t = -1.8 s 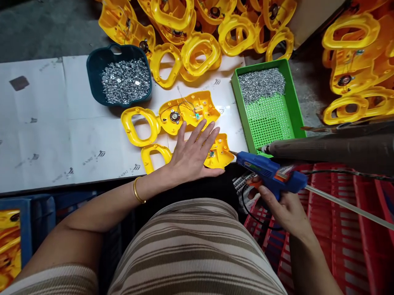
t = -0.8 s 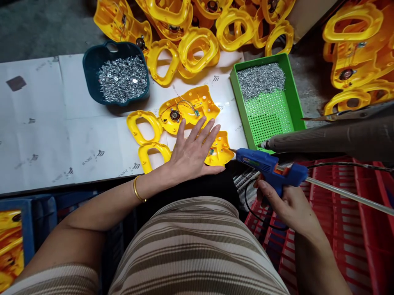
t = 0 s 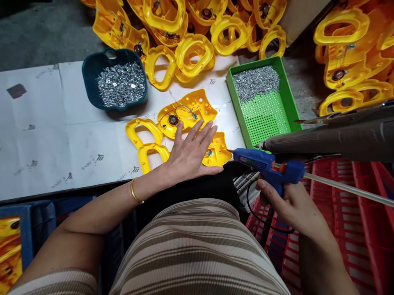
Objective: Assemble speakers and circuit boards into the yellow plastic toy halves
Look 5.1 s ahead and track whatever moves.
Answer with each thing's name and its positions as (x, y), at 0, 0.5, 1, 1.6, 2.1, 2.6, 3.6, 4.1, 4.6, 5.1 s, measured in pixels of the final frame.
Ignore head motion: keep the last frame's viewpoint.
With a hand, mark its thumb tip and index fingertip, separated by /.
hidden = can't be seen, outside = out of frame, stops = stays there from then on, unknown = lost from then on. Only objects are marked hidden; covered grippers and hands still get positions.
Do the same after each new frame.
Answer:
blue hot glue gun: (268, 167) (282, 156) (252, 130) (247, 126) (247, 125) (245, 126) outside (343, 146) (313, 139) (313, 139)
yellow plastic toy half: (174, 119) (174, 119) (175, 116) (175, 117) (175, 117) (175, 118) (173, 127) (176, 114) stops
left hand: (221, 167)/(217, 126) (214, 131)/(203, 91) (209, 130)/(210, 89) (209, 131)/(210, 89) (210, 131)/(210, 90) (209, 131)/(210, 91) (206, 130)/(206, 101) unknown
right hand: (257, 181)/(267, 194) (259, 170)/(252, 169) (240, 144)/(237, 144) (236, 139)/(233, 141) (236, 136)/(235, 142) (236, 137)/(234, 142) (378, 207)/(336, 195) (365, 127)/(343, 136) unknown

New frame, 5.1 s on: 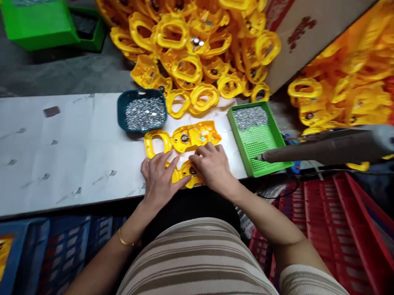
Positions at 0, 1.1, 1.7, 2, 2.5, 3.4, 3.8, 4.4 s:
left hand: (189, 171)/(184, 155) (224, 169)/(222, 171) (226, 170)/(222, 172) (225, 170)/(222, 173) (219, 175)/(218, 174) (213, 163)/(212, 148) (198, 152)/(196, 149) (217, 129)/(218, 129)
right hand: (194, 159)/(195, 160) (236, 171)/(233, 165) (232, 177)/(225, 166) (231, 174)/(225, 166) (221, 175)/(217, 171) (217, 141)/(215, 136) (194, 110)/(193, 110) (222, 119)/(223, 118)

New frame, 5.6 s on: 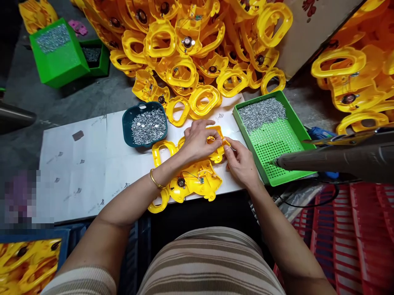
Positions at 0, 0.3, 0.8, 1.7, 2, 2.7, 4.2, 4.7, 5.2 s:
yellow plastic toy half: (186, 184) (186, 184) (186, 184) (184, 188) (196, 185) (71, 81) (158, 68) (146, 70) (134, 72)
yellow plastic toy half: (192, 150) (192, 149) (191, 150) (182, 169) (186, 180) (34, 66) (145, 52) (126, 46) (103, 40)
green plastic tray of screws: (57, 52) (57, 52) (57, 52) (57, 52) (57, 52) (57, 52) (55, 34) (48, 22) (35, 10)
left hand: (220, 139)/(219, 141) (220, 140)/(219, 142) (220, 138)/(218, 137) (218, 157)/(223, 136) (178, 196)/(177, 163) (50, 79)/(72, 94) (74, 37)/(90, 44) (66, 19)/(79, 27) (49, 24)/(76, 32)
right hand: (223, 144)/(220, 136) (222, 136)/(216, 141) (219, 137)/(219, 136) (216, 157)/(215, 146) (212, 165)/(213, 155) (177, 144)/(182, 137) (154, 91)/(168, 92) unknown

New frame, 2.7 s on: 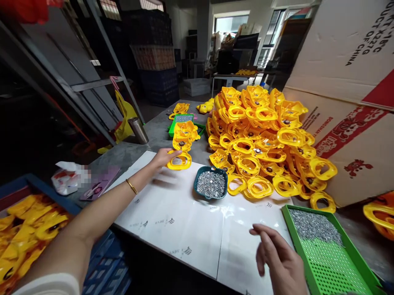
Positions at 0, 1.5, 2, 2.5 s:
yellow plastic toy half: (183, 146) (232, 162) (225, 160) (219, 158)
yellow plastic toy half: (183, 141) (232, 156) (226, 151) (219, 147)
green plastic tray of screws: (181, 122) (181, 120) (181, 115) (182, 112)
left hand: (185, 148)/(182, 153) (187, 123)/(191, 127) (189, 117)/(191, 120) (183, 117)/(189, 122)
right hand: (260, 229)/(246, 218) (231, 176)/(234, 177) unknown

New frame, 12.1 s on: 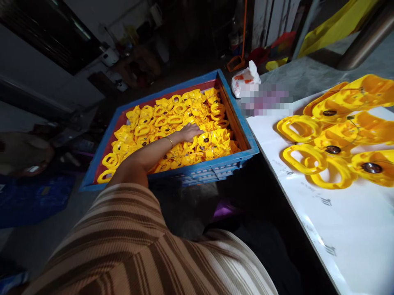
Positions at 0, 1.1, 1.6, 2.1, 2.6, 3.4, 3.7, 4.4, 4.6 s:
yellow plastic toy half: hidden (361, 275) outside outside outside stops
left hand: (194, 140)/(202, 135) (305, 251)/(325, 259) outside outside outside outside outside unknown

